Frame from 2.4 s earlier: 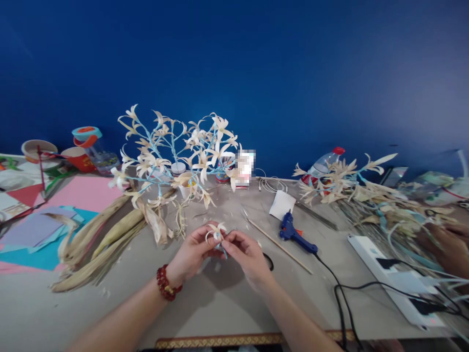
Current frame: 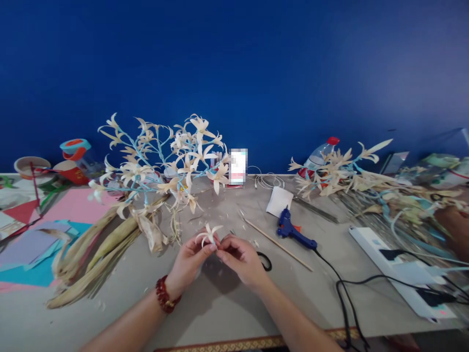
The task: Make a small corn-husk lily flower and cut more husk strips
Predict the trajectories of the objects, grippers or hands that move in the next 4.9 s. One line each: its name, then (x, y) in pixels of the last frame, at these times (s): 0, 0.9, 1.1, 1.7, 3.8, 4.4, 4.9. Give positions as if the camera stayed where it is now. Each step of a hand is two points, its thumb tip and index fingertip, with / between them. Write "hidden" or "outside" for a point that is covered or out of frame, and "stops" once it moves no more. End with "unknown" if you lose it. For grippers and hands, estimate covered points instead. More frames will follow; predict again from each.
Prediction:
small corn-husk lily flower: (210, 236) (210, 239) (205, 235) (227, 205) stops
left hand: (216, 245)/(217, 244) (217, 248)/(220, 245) (217, 247)/(220, 244) (212, 230)/(213, 233) (246, 258)/(261, 239) (177, 247)/(177, 245) (247, 249)/(262, 240)
right hand: (218, 251)/(220, 255) (216, 251)/(219, 255) (218, 250)/(219, 253) (267, 222)/(267, 215) (265, 263)/(266, 217) (332, 214)/(329, 205) (249, 243)/(240, 213)

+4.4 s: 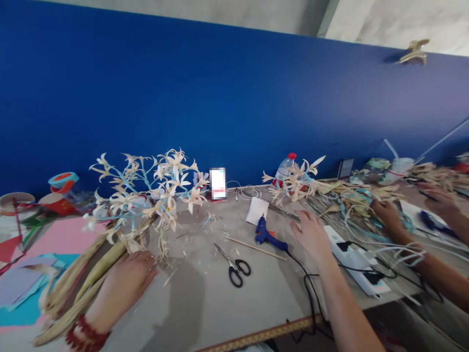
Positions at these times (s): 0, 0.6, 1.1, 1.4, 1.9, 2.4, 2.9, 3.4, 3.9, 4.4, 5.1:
wide pale corn husk: (134, 244) (134, 244) (134, 244) (134, 244) (134, 244) (134, 244) (134, 244) (134, 244) (134, 244) (133, 249) (163, 303)
left hand: (163, 263)/(164, 261) (216, 255)/(227, 246) (119, 292)/(128, 273) (201, 264)/(207, 249) (231, 236)/(233, 238) (208, 249)/(215, 227) (188, 258)/(198, 241) (183, 267)/(195, 259) (189, 274)/(198, 274) (140, 252)/(132, 245) (183, 308)/(180, 305)
right hand: (292, 219)/(290, 211) (220, 250)/(215, 226) (281, 229)/(279, 219) (260, 235)/(255, 223) (271, 223)/(264, 216) (280, 238)/(284, 223) (256, 228)/(248, 225) (238, 244)/(233, 234) (209, 266)/(204, 267) (217, 253)/(213, 255) (208, 271)/(204, 267)

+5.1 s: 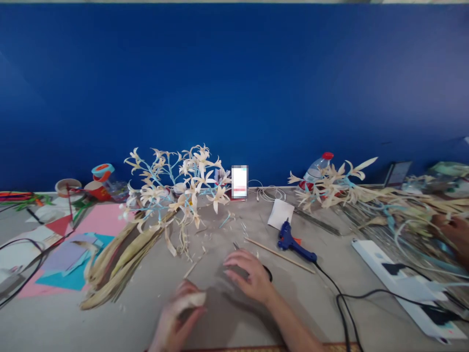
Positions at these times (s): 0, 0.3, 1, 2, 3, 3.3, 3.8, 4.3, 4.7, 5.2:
wide pale corn husk: (188, 301) (220, 282) (223, 273) (182, 291) (154, 264) stops
narrow corn-husk strip: hidden hidden hidden (317, 238) (243, 251) (245, 245) (238, 253) (261, 256) (248, 258) (239, 280)
thin wooden stick: (280, 256) (280, 256) (280, 256) (280, 256) (274, 251) (278, 245) (252, 271) (246, 278) (242, 279) (241, 293)
left hand: (204, 305)/(200, 302) (227, 295)/(228, 285) (229, 286)/(231, 279) (179, 308)/(179, 293) (229, 274)/(230, 276) (229, 273)/(230, 271) (229, 267)/(230, 267) (236, 272)/(236, 279) (237, 277)/(237, 282) (236, 287)/(233, 292)
right hand: (230, 273)/(225, 267) (224, 288)/(227, 292) (230, 286)/(234, 290) (309, 249)/(310, 251) (276, 253)/(273, 253) (282, 248)/(281, 249) (251, 270)/(250, 280) (243, 279)/(242, 287) (240, 276)/(241, 292) (239, 283)/(242, 307)

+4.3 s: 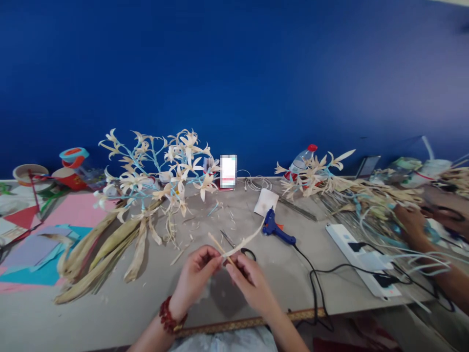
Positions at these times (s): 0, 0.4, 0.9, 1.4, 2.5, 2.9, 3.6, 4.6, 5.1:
narrow corn-husk strip: (246, 242) (234, 243) (225, 264) (254, 252) (216, 266) (224, 268) (226, 268) (237, 253) (239, 257)
thin wooden stick: (232, 262) (228, 263) (227, 275) (228, 269) (225, 277) (233, 276) (233, 277) (233, 273) (229, 274)
left hand: (223, 257)/(223, 263) (223, 262)/(224, 266) (222, 271)/(219, 275) (221, 265)/(221, 269) (219, 274)/(218, 279) (213, 274)/(214, 276) (216, 279)/(218, 276) (223, 278)/(220, 277) (220, 273)/(221, 279)
right hand: (229, 263)/(227, 270) (226, 260)/(227, 275) (225, 267)/(227, 288) (226, 270)/(222, 280) (224, 270)/(228, 292) (232, 268)/(235, 289) (231, 271)/(236, 291) (231, 266)/(230, 284) (230, 269)/(229, 284)

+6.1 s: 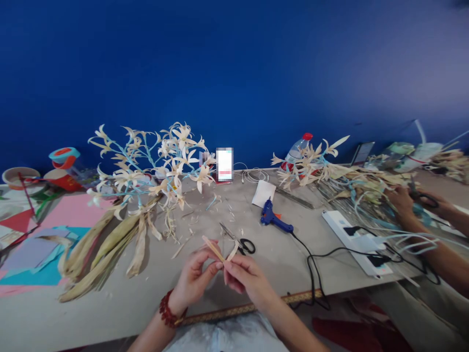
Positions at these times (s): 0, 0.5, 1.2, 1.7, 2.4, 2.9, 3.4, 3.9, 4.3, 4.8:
narrow corn-husk strip: (233, 252) (225, 262) (226, 262) (234, 260) (198, 239) (194, 231) (199, 230) (204, 231) (204, 232) (206, 237)
thin wooden stick: (228, 265) (236, 268) (234, 264) (262, 267) (260, 235) stops
black-handled scissors: (238, 242) (238, 242) (238, 242) (238, 242) (239, 245) (238, 250) (221, 266) (220, 262) (221, 262) (233, 244)
left hand: (221, 263)/(221, 266) (214, 262)/(214, 267) (220, 262)/(221, 267) (210, 256)/(212, 261) (194, 250)/(193, 250) (194, 237)/(192, 240) (198, 229)/(197, 232) (203, 232)/(203, 234) (203, 233)/(204, 235) (206, 237)/(204, 241)
right hand: (226, 261)/(225, 280) (233, 260)/(235, 282) (232, 259)/(235, 281) (259, 257)/(269, 283) (248, 249)/(247, 245) (238, 258)/(241, 256) (226, 281)/(226, 274) (224, 273)/(224, 273) (223, 272)/(225, 274) (221, 260)/(227, 250)

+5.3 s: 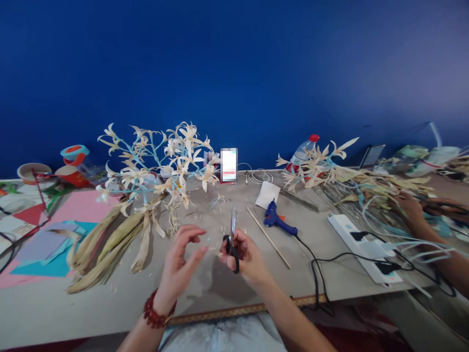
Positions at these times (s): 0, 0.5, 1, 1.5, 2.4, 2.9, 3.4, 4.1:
narrow corn-husk strip: (215, 250) (216, 245) (217, 242) (216, 242) (223, 256) (223, 250) (211, 239) (207, 235)
black-handled scissors: (232, 242) (233, 250) (224, 262) (224, 262) (236, 245) (244, 244) (233, 249) (225, 269)
left hand: (206, 247)/(207, 238) (214, 249)/(213, 252) (216, 247)/(214, 252) (216, 247)/(214, 251) (218, 254)/(221, 258) (210, 241)/(212, 239) (214, 248)/(214, 251) (212, 245)/(210, 250)
right hand: (221, 259)/(229, 248) (228, 257)/(232, 256) (226, 275)/(229, 275) (222, 274)/(230, 275) (224, 263)/(232, 248) (227, 257)/(237, 249) (222, 263)/(231, 258) (226, 286)/(232, 281)

